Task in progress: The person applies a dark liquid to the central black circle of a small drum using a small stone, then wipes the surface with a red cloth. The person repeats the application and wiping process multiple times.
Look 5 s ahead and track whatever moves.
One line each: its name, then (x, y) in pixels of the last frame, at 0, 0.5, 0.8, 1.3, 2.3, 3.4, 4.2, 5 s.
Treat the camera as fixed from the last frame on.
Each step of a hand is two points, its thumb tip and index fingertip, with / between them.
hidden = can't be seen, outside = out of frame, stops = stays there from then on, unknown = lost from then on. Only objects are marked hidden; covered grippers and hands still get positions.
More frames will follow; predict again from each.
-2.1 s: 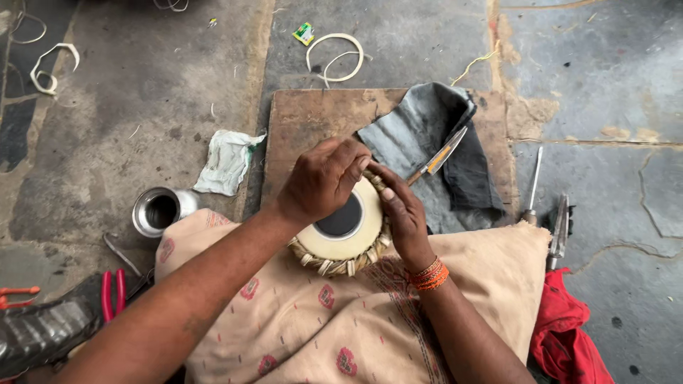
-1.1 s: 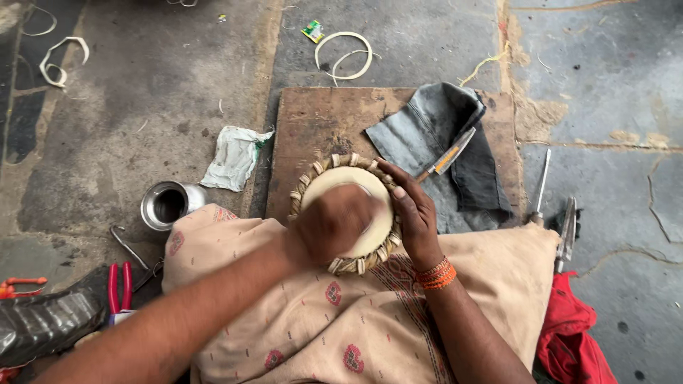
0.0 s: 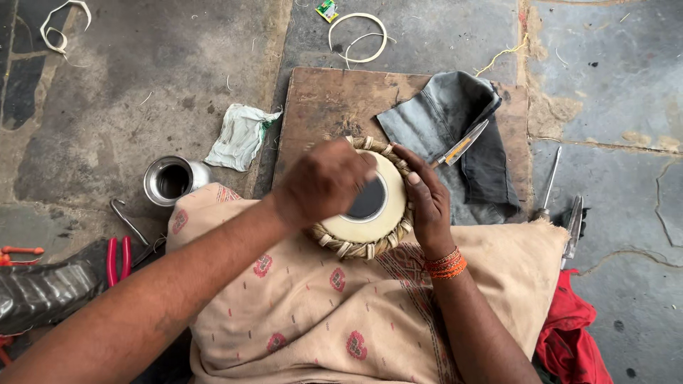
small polishing stone: (344, 183) (343, 190) (341, 188) (369, 220) (364, 193) (387, 171) (390, 205) (379, 187)
left hand: (368, 177)/(370, 169) (367, 175)/(367, 167) (367, 172)/(366, 166) (377, 176)/(379, 163) (383, 179)/(390, 165) (422, 173)/(420, 169) (400, 165)/(405, 157) (399, 173)/(405, 161)
right hand: (413, 175)/(400, 148) (413, 174)/(399, 149) (412, 174)/(398, 149) (413, 178)/(399, 151) (413, 177)/(400, 151) (430, 173)/(418, 146) (422, 178)/(410, 154) (414, 177)/(404, 151)

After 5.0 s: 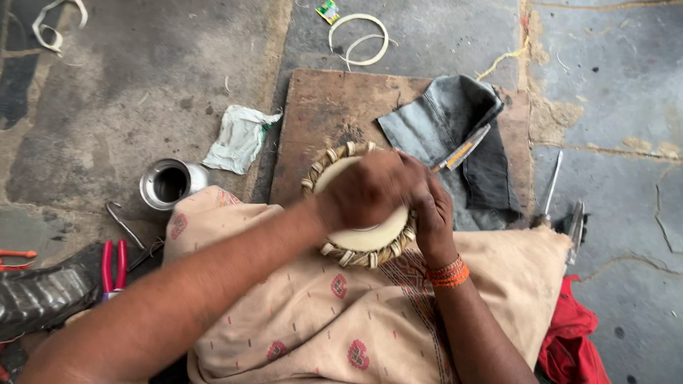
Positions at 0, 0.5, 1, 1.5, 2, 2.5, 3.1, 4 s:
small polishing stone: (381, 192) (360, 179) (361, 227) (345, 191) (348, 193) (373, 227) (377, 223) (376, 208)
left hand: (401, 179)/(407, 167) (387, 181)/(394, 175) (378, 201)/(383, 194) (372, 183)/(376, 175) (379, 183)/(384, 177) (391, 199)/(396, 194) (394, 197)/(398, 193) (404, 203)/(405, 199)
right hand: (416, 182)/(406, 155) (412, 181)/(401, 155) (415, 180)/(401, 153) (412, 180)/(400, 153) (411, 182)/(396, 155) (412, 184)/(398, 157) (412, 188)/(395, 160) (405, 189)/(392, 161)

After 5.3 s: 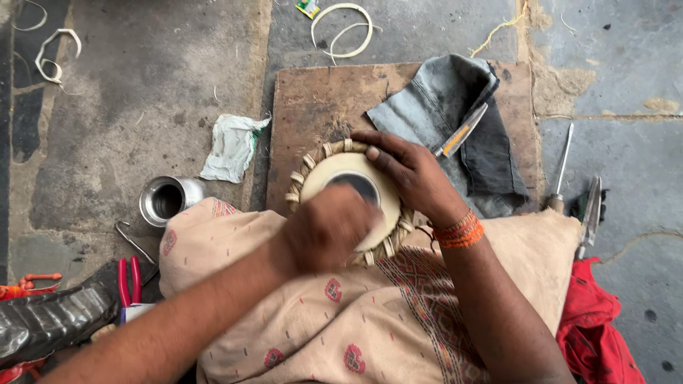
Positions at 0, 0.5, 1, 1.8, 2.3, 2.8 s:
small polishing stone: (344, 226) (323, 192) (341, 222) (328, 200) (331, 193) (358, 223)
left hand: (364, 196)/(365, 195) (347, 188)/(345, 184) (375, 215)/(371, 208) (345, 188)/(337, 187) (353, 186)/(349, 186) (366, 201)/(364, 203)

